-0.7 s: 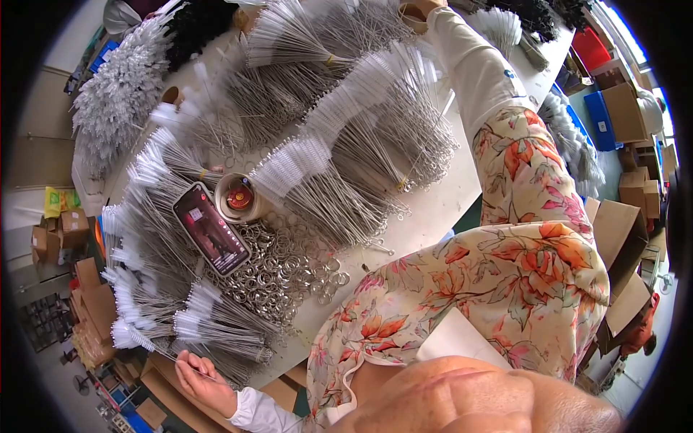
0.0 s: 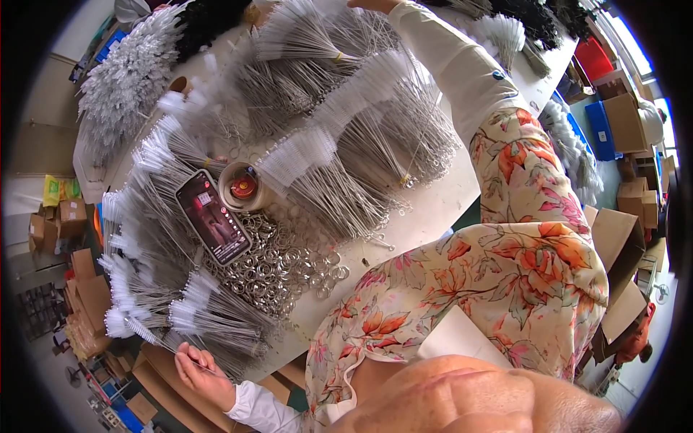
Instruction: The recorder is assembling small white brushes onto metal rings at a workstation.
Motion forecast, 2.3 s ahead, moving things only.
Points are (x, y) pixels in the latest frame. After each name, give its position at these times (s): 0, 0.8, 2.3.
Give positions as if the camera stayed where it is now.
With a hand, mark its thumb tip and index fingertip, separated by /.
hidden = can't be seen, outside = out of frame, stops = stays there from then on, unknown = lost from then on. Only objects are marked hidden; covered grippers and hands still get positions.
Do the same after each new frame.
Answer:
left hand: (176, 354)/(186, 342) (196, 351)/(200, 334) (382, 239)/(378, 217)
right hand: (350, 4)/outside outside (359, 174)/(325, 154)

